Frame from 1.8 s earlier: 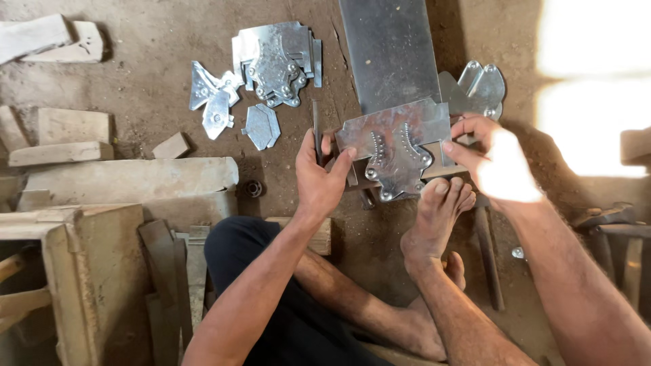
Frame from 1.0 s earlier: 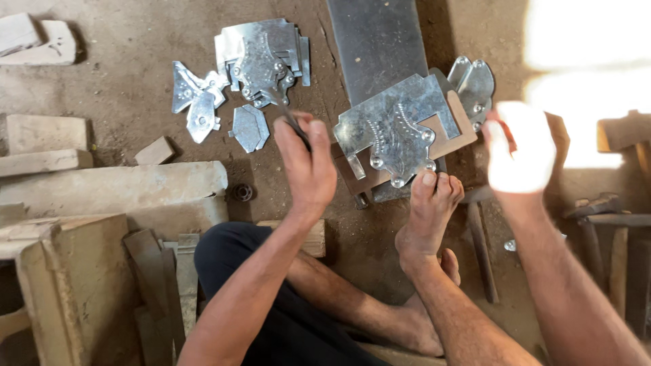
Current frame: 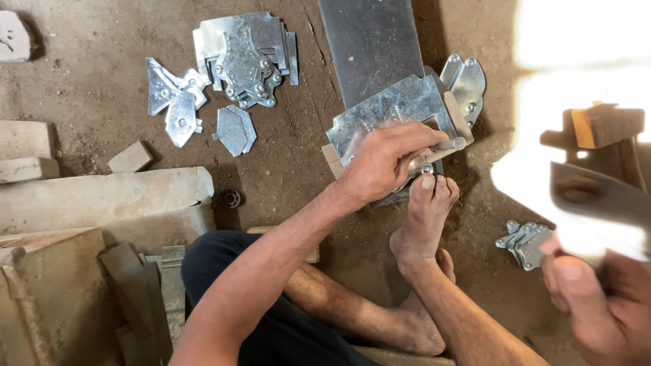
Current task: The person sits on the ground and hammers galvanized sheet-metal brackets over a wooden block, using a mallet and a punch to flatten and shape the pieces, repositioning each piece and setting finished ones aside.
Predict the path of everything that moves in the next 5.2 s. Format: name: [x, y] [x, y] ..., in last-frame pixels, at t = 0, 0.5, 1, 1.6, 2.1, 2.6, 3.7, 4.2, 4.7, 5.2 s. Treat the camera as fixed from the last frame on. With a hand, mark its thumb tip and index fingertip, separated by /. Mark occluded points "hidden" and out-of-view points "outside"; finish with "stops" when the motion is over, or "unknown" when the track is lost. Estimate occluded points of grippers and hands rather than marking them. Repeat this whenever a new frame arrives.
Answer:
large notched sheet-metal bracket: [391, 120] [391, 120] [391, 120] [391, 120] [391, 120] [391, 120] [391, 120] [391, 141] [390, 136] [391, 135]
thin steel punch: [441, 151] [438, 152] [433, 162] [435, 172] [434, 180] [420, 174] [410, 176] [434, 126] [378, 184] [364, 148]
steel hammer with wooden handle: [580, 229] [534, 181] [521, 200] [575, 228] [570, 236] [532, 228] [566, 238] [537, 258] [513, 255] [494, 250]
flat wooden block: [401, 144] [401, 144] [401, 144] [401, 144] [401, 144] [401, 144] [401, 144] [398, 182] [392, 174] [372, 168]
left hand: [420, 151]/[443, 134] [419, 152]/[442, 134] [423, 161]/[443, 143] [417, 173]/[434, 160] [417, 180]/[434, 170] [419, 169]/[433, 167] [411, 179]/[428, 168] [424, 139]/[446, 135] [376, 180]/[389, 167] [361, 157]/[374, 147]
right hand: [416, 194]/[420, 179] [417, 195]/[425, 180] [481, 194]/[485, 183] [527, 251]/[523, 251] [550, 265]/[538, 288] [526, 266]/[527, 282] [530, 266]/[528, 299] [521, 283]/[506, 305] [503, 284]/[492, 306] [483, 280]/[478, 299]

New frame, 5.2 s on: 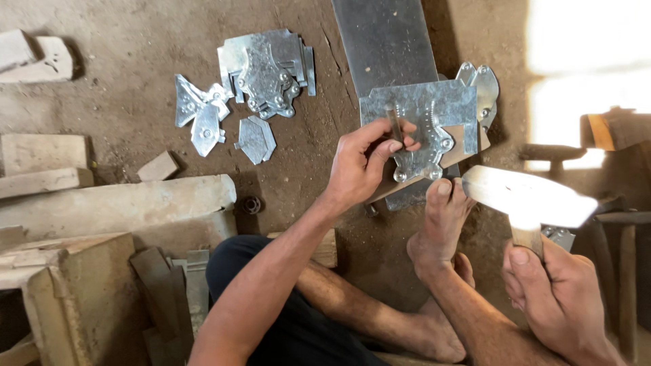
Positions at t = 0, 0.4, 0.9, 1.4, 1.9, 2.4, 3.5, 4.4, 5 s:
large notched sheet-metal bracket: [419, 122] [414, 109] stops
thin steel punch: [397, 130] [407, 141] [400, 143] [401, 143] [404, 145] [403, 148] [405, 145] [410, 134] [409, 136]
steel hammer with wooden handle: [526, 224] [514, 211] [562, 180] [479, 166] [499, 188] [518, 197] [485, 164] [552, 199] [589, 209]
left hand: [394, 139]/[406, 129] [387, 149]/[400, 134] [363, 147]/[378, 133] [374, 144]/[387, 129] [372, 144]/[388, 128] [375, 145]/[390, 130] [388, 142]/[400, 125] [394, 129]/[402, 111] [395, 129]/[405, 113]
right hand: [515, 253]/[511, 273] [493, 238]/[491, 255] [482, 220]/[482, 216] [481, 211]/[484, 197] [461, 205]/[459, 195] [474, 196]/[475, 191] [487, 197]/[487, 190] [516, 211]/[512, 194] [480, 197]/[490, 194]

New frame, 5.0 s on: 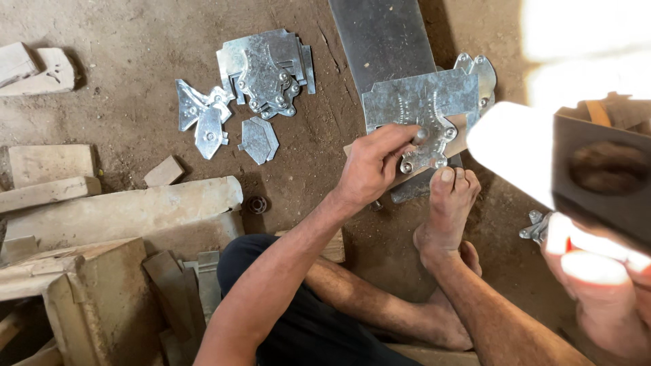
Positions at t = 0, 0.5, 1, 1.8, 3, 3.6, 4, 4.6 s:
large notched sheet-metal bracket: [421, 110] [421, 110] [421, 110] [395, 72] [377, 59] [378, 45] [365, 56] [362, 50]
thin steel punch: [415, 139] [405, 173] [376, 225] stops
steel hammer with wooden handle: [595, 208] [507, 217] [488, 225] stops
wooden mallet: [620, 116] [620, 116] outside outside [460, 34] [510, 42] [380, 0] [407, 19]
left hand: [408, 144]/[417, 129] [393, 182]/[411, 175] [424, 198]/[429, 177] [365, 43]/[371, 65] [361, 56]/[343, 47] [354, 18]/outside [337, 55]/[313, 46] [333, 49]/[289, 37]
right hand: [495, 212]/[503, 208] [496, 228]/[506, 229] outside [471, 219]/[477, 192] [490, 148]/[500, 118] [511, 151]/[514, 129] [426, 102]/[436, 70] [443, 133]/[458, 103]

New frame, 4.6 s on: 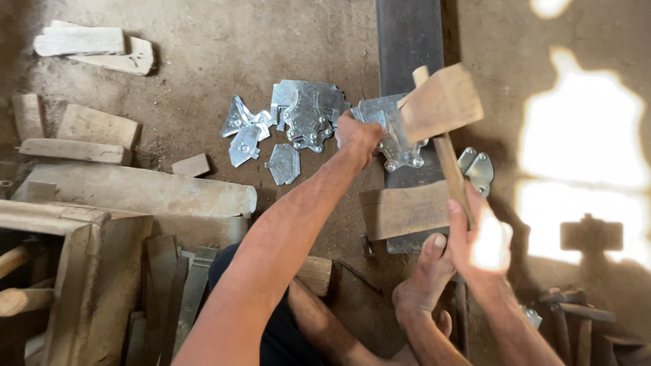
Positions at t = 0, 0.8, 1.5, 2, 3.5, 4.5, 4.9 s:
large notched sheet-metal bracket: [395, 130] [312, 116] stops
thin steel punch: [358, 276] [358, 276] [358, 276] [358, 276] [358, 276] [386, 258] [402, 249]
wooden mallet: [442, 122] [573, 229] [602, 256] stops
flat wooden block: [415, 210] [415, 210] [445, 215] [442, 213] [442, 222] [420, 219] [420, 219]
heart-shaped sheet-metal plate: [475, 171] [475, 171] [486, 181] [466, 208] [424, 228] [406, 224] [406, 224]
left hand: [381, 124]/[349, 105] [290, 86]/[264, 51] [420, 248]/[438, 204] [431, 245]/[415, 173] [427, 264]/[432, 224] [370, 283]/[369, 277] [414, 262]/[422, 255]
right hand: [454, 211]/[468, 193] [410, 262]/[430, 236] [487, 186]/[527, 150] [508, 208]/[505, 200] [477, 232]/[494, 208] [458, 301]/[478, 299] [468, 300]/[482, 299]

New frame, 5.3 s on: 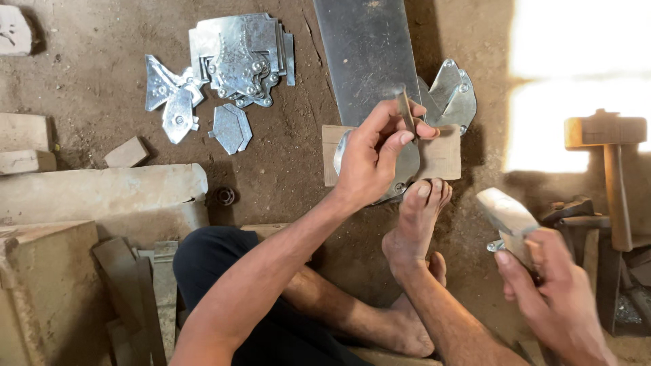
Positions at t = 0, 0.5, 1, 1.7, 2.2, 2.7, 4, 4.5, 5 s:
thin steel punch: [407, 117] [420, 139] [412, 140] [421, 138] [423, 141] [422, 142] [414, 130] [417, 141] [420, 140]
steel hammer with wooden handle: [519, 244] [523, 191] [506, 178] [580, 183] [577, 182] [569, 179] [572, 184] [598, 174] [549, 178]
left hand: [405, 132]/[418, 110] [400, 146]/[419, 126] [393, 146]/[413, 127] [398, 146]/[416, 126] [401, 147]/[418, 129] [404, 147]/[419, 130] [401, 141]/[415, 123] [403, 148]/[419, 130] [405, 147]/[420, 132]
right hand: [497, 253]/[510, 241] [516, 232]/[519, 216] [505, 217]/[511, 209] [507, 215]/[515, 213] [506, 217]/[519, 214] [506, 214]/[509, 207] [502, 214]/[501, 215] [548, 250]/[551, 250] [503, 212]/[501, 216]

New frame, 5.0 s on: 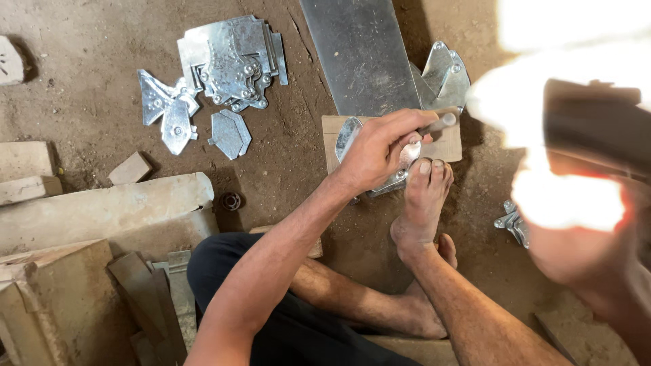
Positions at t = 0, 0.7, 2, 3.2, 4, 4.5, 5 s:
thin steel punch: [432, 128] [374, 119] [432, 127] [429, 133] [428, 135] [414, 113] [419, 129]
steel hammer with wooden handle: [570, 153] [554, 219] [535, 154] [514, 153] [521, 152] [508, 173] [505, 153]
flat wooden block: [392, 140] [406, 126] [381, 133] stops
heart-shaped sheet-metal plate: [378, 156] [391, 152] [376, 153] stops
left hand: [419, 136]/[433, 120] [396, 155]/[366, 130] [420, 135]/[432, 116] [416, 139]/[431, 121] [410, 142]/[429, 122] [406, 121]/[422, 110] [408, 134]/[427, 118]
right hand: [526, 189]/[523, 193] [544, 240]/[519, 253] [526, 200]/[525, 181] [518, 185]/[517, 178] [516, 192]/[514, 186] [502, 199]/[503, 224] [508, 202]/[506, 203]

